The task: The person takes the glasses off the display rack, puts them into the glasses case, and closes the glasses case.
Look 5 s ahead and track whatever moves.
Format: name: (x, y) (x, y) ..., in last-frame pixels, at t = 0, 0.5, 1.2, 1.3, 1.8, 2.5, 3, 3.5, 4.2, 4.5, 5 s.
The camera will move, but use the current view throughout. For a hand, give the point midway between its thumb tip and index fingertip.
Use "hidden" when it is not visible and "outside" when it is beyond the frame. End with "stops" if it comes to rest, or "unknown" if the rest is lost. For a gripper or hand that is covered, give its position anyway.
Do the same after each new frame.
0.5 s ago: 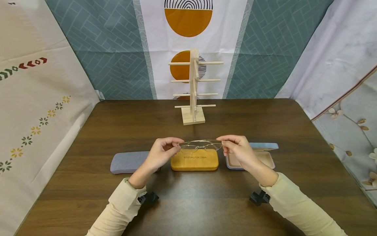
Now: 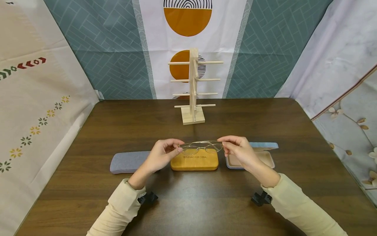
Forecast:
gold wire-frame glasses: (201, 146) (203, 148) (213, 152) (215, 153) (221, 154) (237, 156) (244, 156) (249, 157) stops
left hand: (182, 148) (184, 148) (192, 151) (194, 151) (203, 153) (216, 155) (222, 156) (228, 156) (232, 156) stops
right hand: (218, 142) (221, 146) (230, 149) (232, 150) (240, 152) (253, 152) (260, 152) (265, 154) (268, 155) stops

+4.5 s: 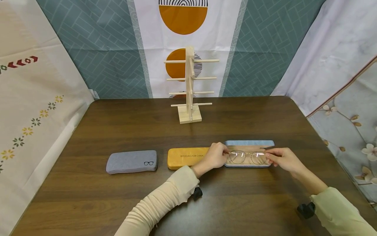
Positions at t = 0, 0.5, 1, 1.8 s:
left hand: (227, 154) (228, 156) (229, 152) (230, 142)
right hand: (264, 154) (264, 155) (269, 153) (268, 141)

